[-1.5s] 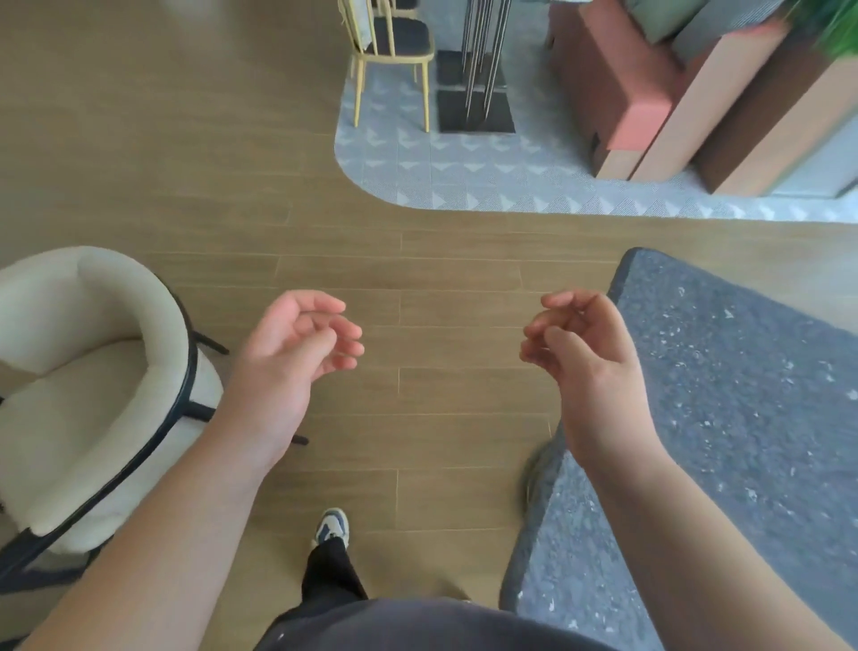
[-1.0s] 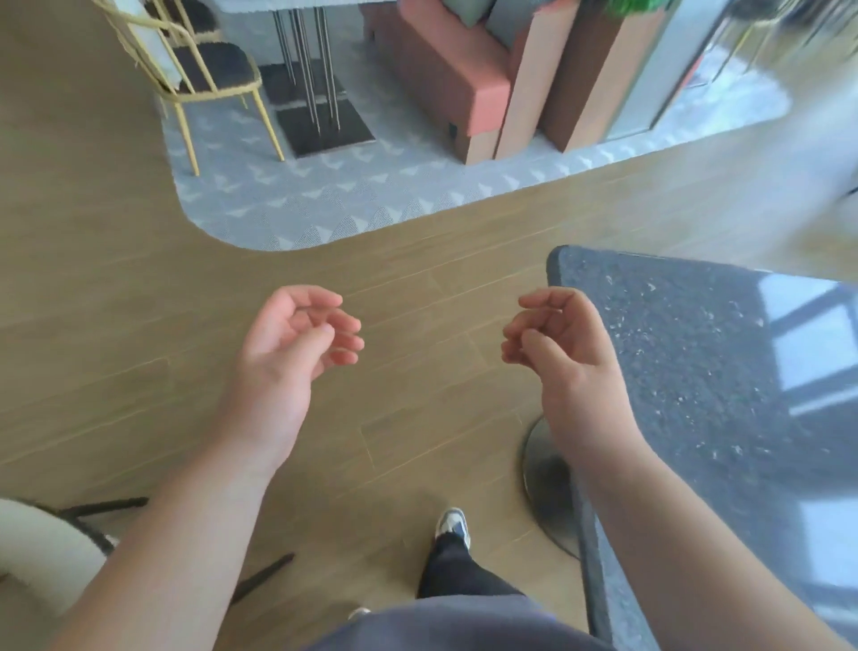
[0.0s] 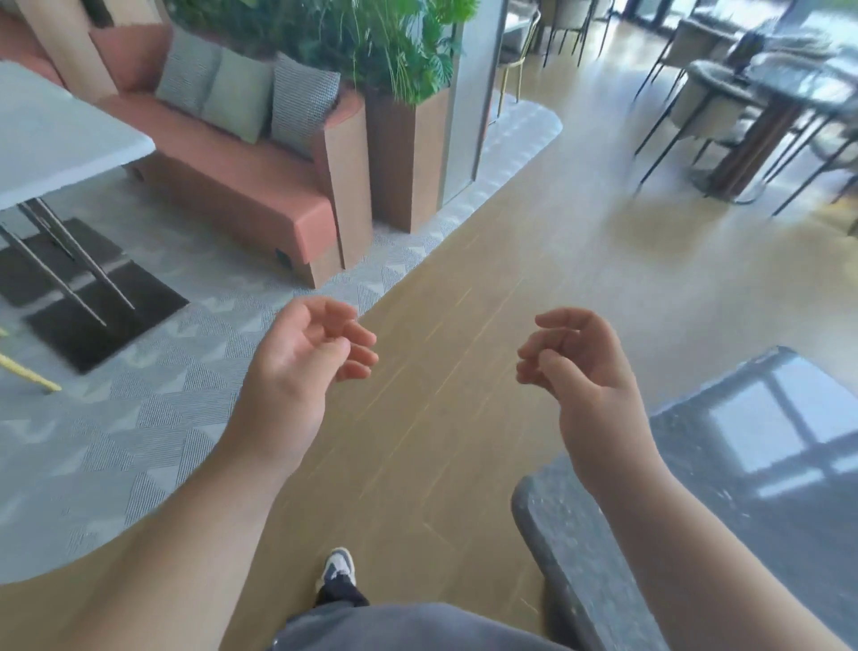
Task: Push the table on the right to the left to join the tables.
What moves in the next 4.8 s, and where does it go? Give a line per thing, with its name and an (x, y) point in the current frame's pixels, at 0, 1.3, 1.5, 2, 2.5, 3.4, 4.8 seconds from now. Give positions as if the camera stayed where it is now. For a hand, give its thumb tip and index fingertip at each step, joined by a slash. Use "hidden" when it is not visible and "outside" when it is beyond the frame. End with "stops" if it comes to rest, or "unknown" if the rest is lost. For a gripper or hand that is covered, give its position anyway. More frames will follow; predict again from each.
dark speckled square stone-top table: (757, 517) (757, 517) (757, 517) (757, 517) (757, 517) (757, 517) (808, 574)
left hand: (341, 347)/(355, 322) (600, 63)/(614, 57) (645, 20)/(661, 14) outside outside outside (804, 368)/(797, 370)
right hand: (548, 360)/(534, 329) (698, 96)/(706, 83) (731, 55)/(743, 38) (850, 1)/outside outside (857, 263)/outside (756, 387)/(749, 393)

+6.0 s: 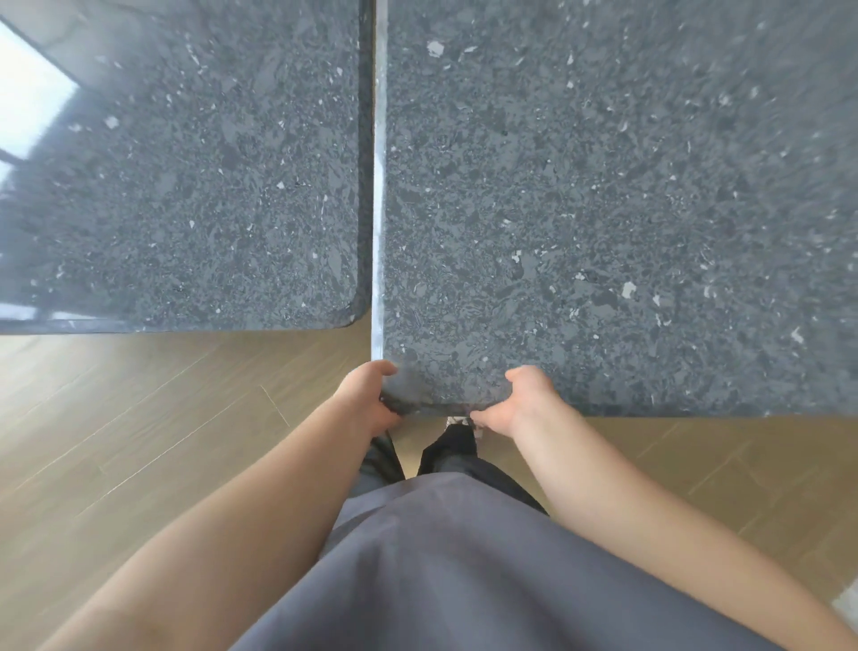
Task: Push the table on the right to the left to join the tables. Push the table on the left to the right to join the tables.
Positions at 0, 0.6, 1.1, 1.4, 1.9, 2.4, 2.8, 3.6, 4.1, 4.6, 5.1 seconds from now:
dark speckled square stone-top table: (637, 141) (647, 183) stops
left hand: (403, 370)/(400, 378) (428, 433)/(445, 406) outside outside outside outside outside outside outside outside outside
right hand: (500, 378)/(483, 377) (636, 423)/(614, 400) outside outside outside outside outside outside outside outside outside

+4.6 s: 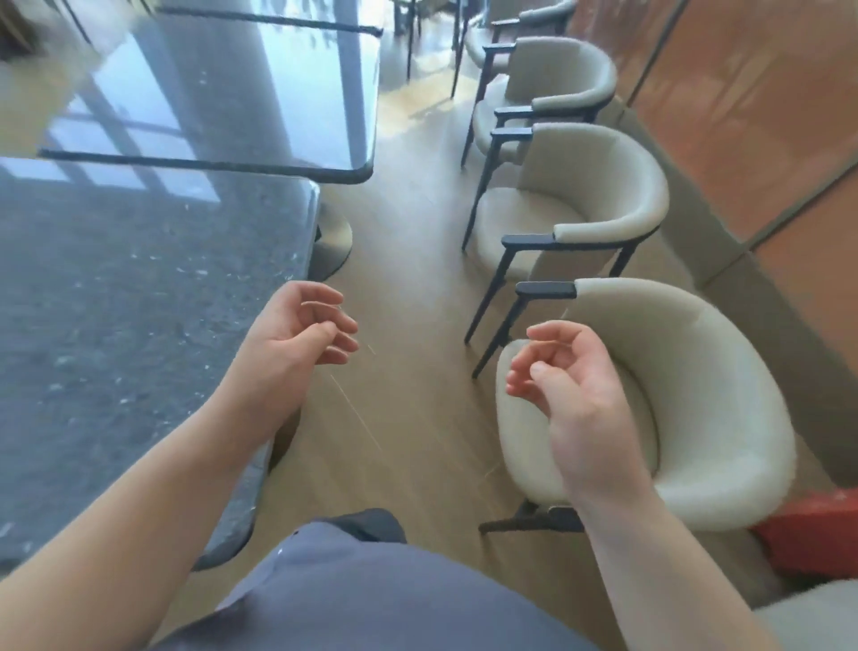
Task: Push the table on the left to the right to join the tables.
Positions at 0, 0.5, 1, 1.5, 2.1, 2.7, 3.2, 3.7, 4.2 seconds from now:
dark speckled square stone-top table: (87, 336) (87, 336) (87, 336) (87, 336) (120, 341) (124, 358) (120, 360) (119, 350) (100, 343)
left hand: (329, 326)/(340, 302) (231, 206)/(236, 192) (186, 212)/(185, 194) (267, 213)/(262, 207) (286, 252)/(303, 261) (270, 271)/(280, 276) (269, 270)/(283, 273) (272, 272)/(286, 270) (270, 284)/(274, 289)
right hand: (536, 372)/(525, 341) (363, 189)/(346, 175) (302, 166)/(287, 163) (300, 171)/(292, 177) (291, 194)/(298, 217) (289, 203)/(293, 218) (288, 199)/(293, 216) (288, 200)/(295, 218) (289, 203)/(287, 220)

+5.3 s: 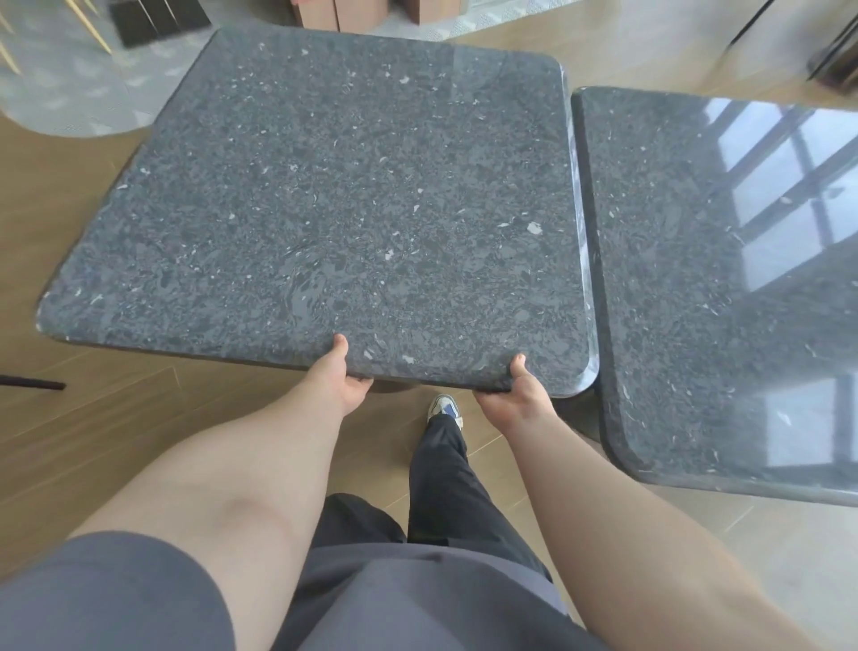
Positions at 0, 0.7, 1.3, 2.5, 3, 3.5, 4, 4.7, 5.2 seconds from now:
dark speckled square stone-top table: (355, 188) (352, 206) (352, 203) (356, 203) (352, 213) (348, 223) (346, 225) (353, 235) (353, 235)
left hand: (346, 330)/(353, 346) (341, 369)/(347, 379) (341, 377)/(351, 383) (324, 369)/(337, 380) (320, 387)/(331, 397) (317, 418)/(326, 423) (316, 418)/(328, 427) (196, 390)/(215, 385) (56, 279)/(72, 267)
right hand: (508, 350)/(489, 354) (511, 389)/(488, 390) (511, 393)/(490, 392) (508, 395)/(490, 397) (509, 415)/(491, 416) (512, 445)/(493, 446) (508, 443)/(490, 440) (466, 448)/(465, 417) (336, 281)/(324, 255)

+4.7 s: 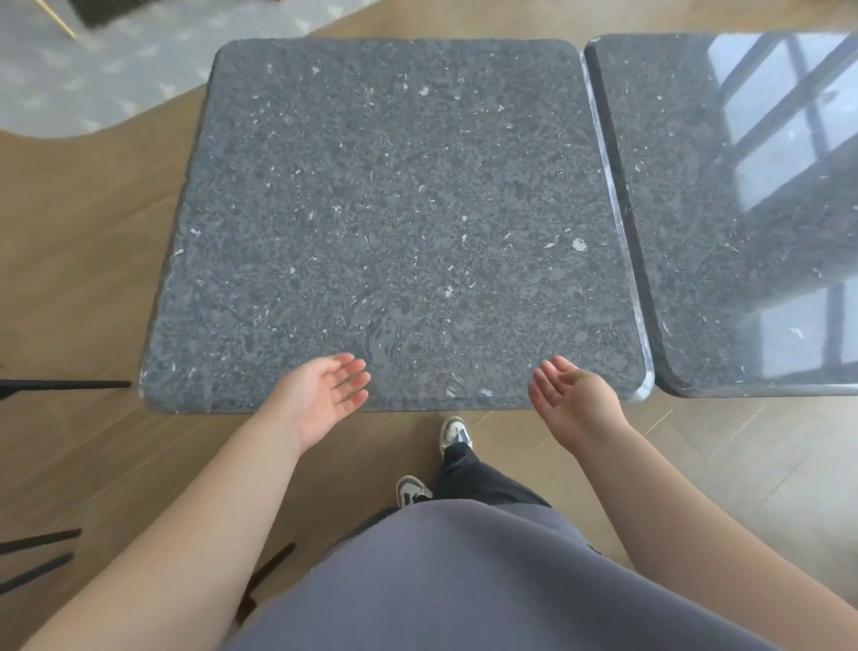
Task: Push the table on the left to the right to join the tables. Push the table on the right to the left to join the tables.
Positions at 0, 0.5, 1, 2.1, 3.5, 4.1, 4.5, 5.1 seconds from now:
left hand: (338, 366)/(352, 360) (231, 293)/(245, 281) (165, 217)/(176, 206) (59, 97)/(81, 100) outside outside outside outside
right hand: (557, 384)/(549, 361) (451, 267)/(441, 247) (370, 224)/(358, 201) (58, 350)/(68, 315) outside outside outside outside

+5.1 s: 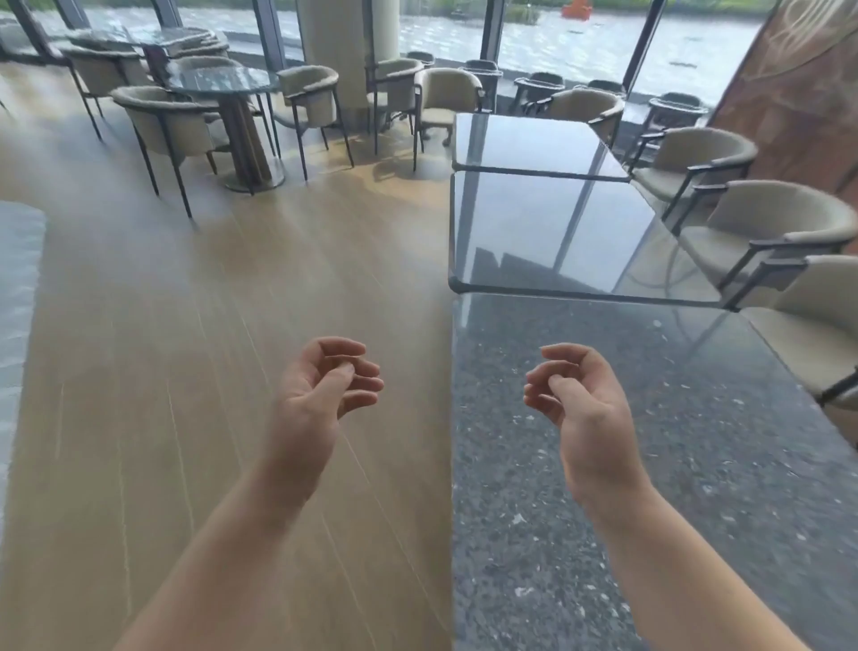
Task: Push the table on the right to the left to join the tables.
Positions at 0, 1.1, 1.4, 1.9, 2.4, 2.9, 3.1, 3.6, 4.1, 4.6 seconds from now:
left hand: (341, 370)/(360, 358) (347, 197)/(358, 195) (396, 208)/(405, 205) (430, 235)/(437, 243) (463, 299)/(451, 319) (475, 302)/(470, 316) stops
right hand: (554, 386)/(541, 359) (471, 238)/(470, 227) (479, 240)/(476, 228) (462, 289)/(468, 278) (466, 346)/(452, 357) (475, 358)/(473, 368) (476, 361)/(475, 369) (478, 374)/(472, 377) (474, 374)/(471, 375) (469, 376)/(467, 376)

